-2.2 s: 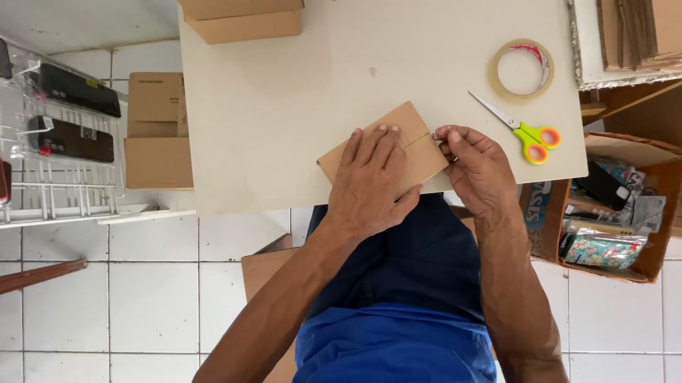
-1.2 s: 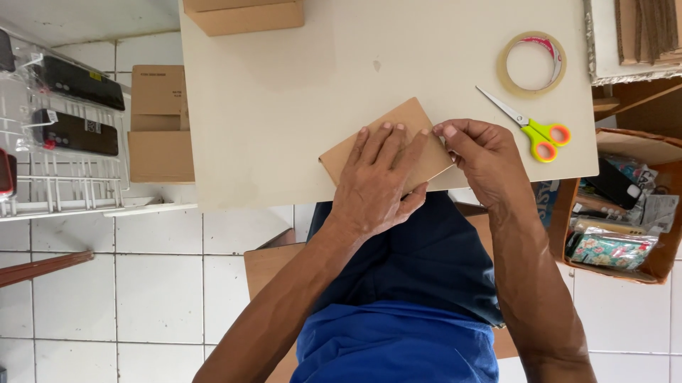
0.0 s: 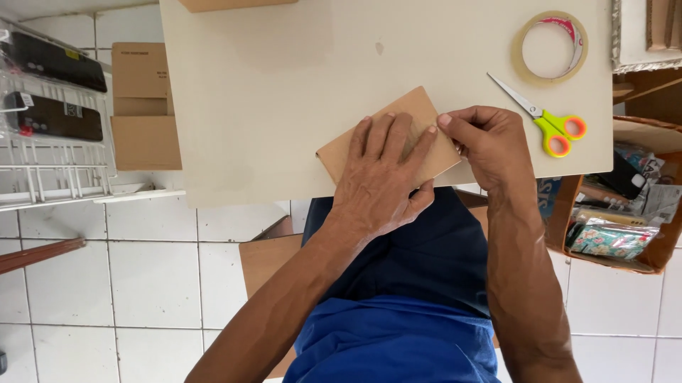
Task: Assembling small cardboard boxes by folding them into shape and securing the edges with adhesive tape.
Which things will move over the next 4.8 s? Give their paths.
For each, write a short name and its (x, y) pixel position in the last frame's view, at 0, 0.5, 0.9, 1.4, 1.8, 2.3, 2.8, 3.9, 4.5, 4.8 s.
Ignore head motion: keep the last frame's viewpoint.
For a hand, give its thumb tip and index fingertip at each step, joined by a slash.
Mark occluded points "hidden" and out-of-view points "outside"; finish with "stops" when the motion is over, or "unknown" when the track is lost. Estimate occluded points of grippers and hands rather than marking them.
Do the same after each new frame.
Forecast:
small brown cardboard box: (389, 145) (390, 151) (391, 150) (403, 184) (402, 175) (414, 156) (416, 134) (366, 116) (356, 105) (351, 102)
left hand: (426, 180)/(432, 133) (429, 181)/(431, 134) (432, 182)/(435, 132) (395, 158)/(377, 101) (372, 178)/(365, 139) (369, 213)/(377, 139) (358, 147)/(384, 116) (406, 133)/(377, 89) (381, 147)/(369, 102) (374, 147)/(368, 101)
right hand: (441, 120)/(441, 121) (443, 120)/(441, 118) (457, 113)/(440, 125) (514, 183)/(501, 146) (437, 189)/(465, 152) (478, 191)/(495, 140) (449, 179)/(479, 141) (357, 215)/(362, 170) (393, 206)/(390, 189) (508, 142)/(507, 132)

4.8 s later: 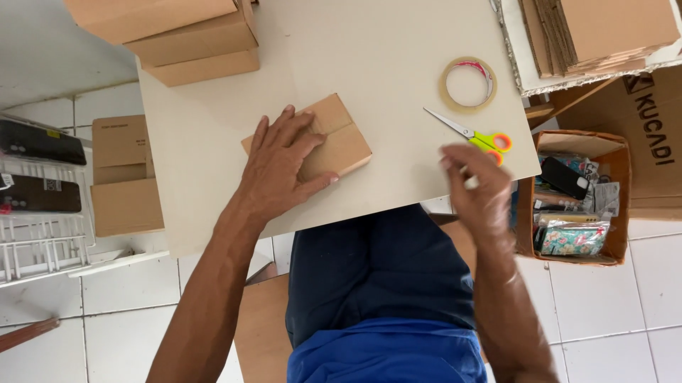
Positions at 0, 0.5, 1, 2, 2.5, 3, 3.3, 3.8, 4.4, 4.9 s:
roll of clear tape: (467, 85) (468, 83) (464, 85) (418, 232) (395, 280) (384, 291) (387, 281) (392, 265) (390, 272) (388, 276)
left hand: (334, 178)/(324, 141) (325, 174)/(324, 139) (327, 175)/(323, 137) (370, 221)/(400, 164) (383, 240)/(400, 218) (384, 248)/(392, 240) (386, 241)/(394, 228) (426, 287)/(407, 217) (418, 279)/(406, 230) (417, 280)/(414, 227)
right hand: (444, 160)/(440, 152) (490, 113)/(482, 96) (471, 116)/(467, 113) (415, 259)/(421, 250) (480, 261)/(439, 231) (416, 259)/(400, 234) (411, 238)/(409, 240) (411, 226)/(407, 227) (416, 224)/(414, 227) (414, 225)/(414, 223)

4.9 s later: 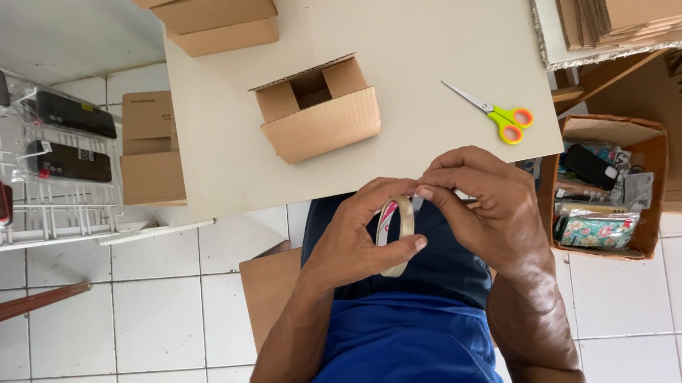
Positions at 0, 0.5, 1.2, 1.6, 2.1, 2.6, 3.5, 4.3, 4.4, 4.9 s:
roll of clear tape: (394, 234) (393, 237) (394, 239) (382, 246) (357, 262) (356, 268) (363, 273) (370, 271) stops
yellow-green and orange scissors: (492, 110) (492, 110) (495, 109) (507, 112) (501, 126) (481, 215) (464, 251) (470, 241) (465, 239) (465, 234)
left hand: (423, 240)/(423, 187) (420, 248)/(425, 199) (413, 249)/(411, 189) (407, 257)/(400, 192) (384, 273)/(375, 209) (384, 281)/(377, 217) (394, 288)/(389, 225) (396, 288)/(399, 225) (398, 286)/(400, 225) (400, 283)/(403, 221)
right hand: (422, 185)/(422, 183) (416, 193)/(413, 185) (522, 127)/(506, 117) (520, 139)/(525, 134) (521, 148)/(509, 129) (509, 241)/(476, 216) (492, 273)/(462, 264) (502, 256)/(470, 254) (498, 262)/(464, 251) (498, 246)/(466, 236)

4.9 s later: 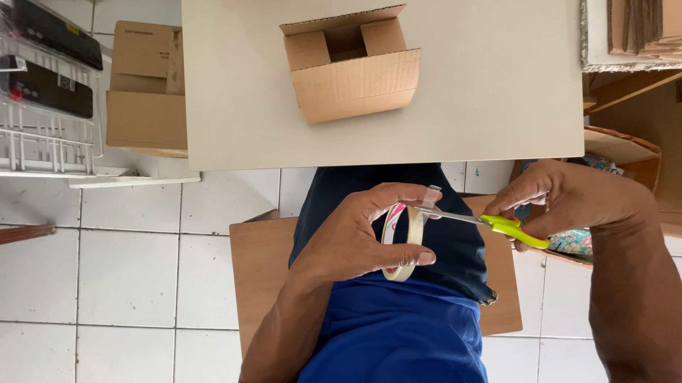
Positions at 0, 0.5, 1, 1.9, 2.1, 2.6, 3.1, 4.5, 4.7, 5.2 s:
roll of clear tape: (402, 242) (402, 235) (406, 234) (407, 232) (407, 230) (403, 229) (400, 211) (421, 190) (424, 175) (474, 121)
yellow-green and orange scissors: (487, 221) (513, 188) (507, 112) (507, 105) stops
left hand: (433, 260)/(440, 197) (431, 249)/(437, 188) (437, 251)/(445, 187) (440, 246)/(444, 186) (441, 244)/(442, 167) (439, 238)/(437, 162) (427, 222)/(415, 147) (409, 188)/(413, 162) (407, 185)/(381, 139) (332, 104)/(260, 47)
right hand: (516, 239)/(483, 225) (527, 210)/(498, 181) (527, 132)/(518, 138) (448, 180)/(445, 184) (481, 172)/(479, 176) (447, 198)/(473, 165) (402, 255)/(441, 208) (414, 230)/(454, 217) (414, 214)/(448, 198) (458, 150)/(469, 132)

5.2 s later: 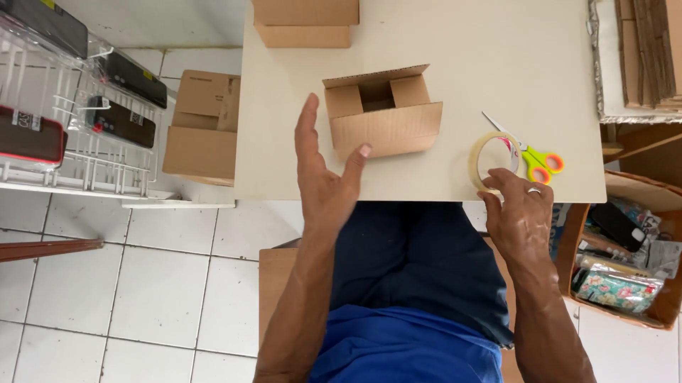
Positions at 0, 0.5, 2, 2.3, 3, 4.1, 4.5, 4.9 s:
small brown cardboard box: (383, 112) (383, 113) (442, 248) (431, 249) (425, 247) (421, 239) (435, 209) (446, 202)
roll of clear tape: (494, 163) (486, 160) (480, 159) stops
left hand: (365, 146)/(310, 99) (363, 141)/(318, 109) (342, 256)/(319, 200) (355, 282)/(333, 241) (405, 310)/(399, 311) (392, 298)/(391, 298) (324, 228)/(334, 186) (381, 234)/(369, 219)
right hand: (480, 189)/(490, 173) (473, 161)/(491, 135) (500, 250)/(589, 246) (536, 274)/(605, 253) (508, 233)/(501, 169) (484, 201)/(490, 160) (492, 196)/(522, 159) (498, 201)/(559, 163)

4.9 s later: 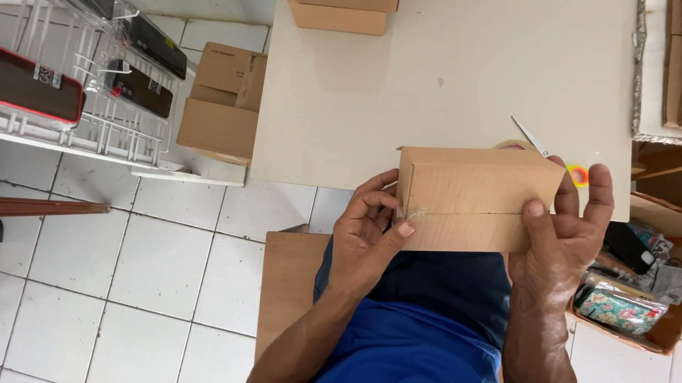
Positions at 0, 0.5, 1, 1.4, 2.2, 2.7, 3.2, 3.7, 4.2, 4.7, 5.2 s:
small brown cardboard box: (474, 200) (481, 201) (489, 203) (488, 200) (474, 184) (470, 152) (437, 144) (432, 138) (432, 137) (428, 130) (427, 133)
left hand: (410, 224)/(399, 208) (410, 210)/(403, 209) (411, 210)/(388, 193) (404, 203)/(407, 200) (399, 188)/(393, 185) (341, 163)/(379, 170) (364, 128)/(370, 148) (382, 132)/(376, 143) (385, 148)/(375, 142) (388, 150)/(365, 126) (448, 167)/(455, 129)
right hand: (532, 204)/(599, 171) (535, 214)/(614, 183) (543, 221)/(626, 189) (539, 221)/(619, 197) (515, 224)/(610, 189) (484, 218)/(628, 182) (457, 200)/(532, 182) (458, 189)/(505, 165) (455, 179)/(559, 139) (453, 162)/(509, 100) (456, 162)/(502, 100)

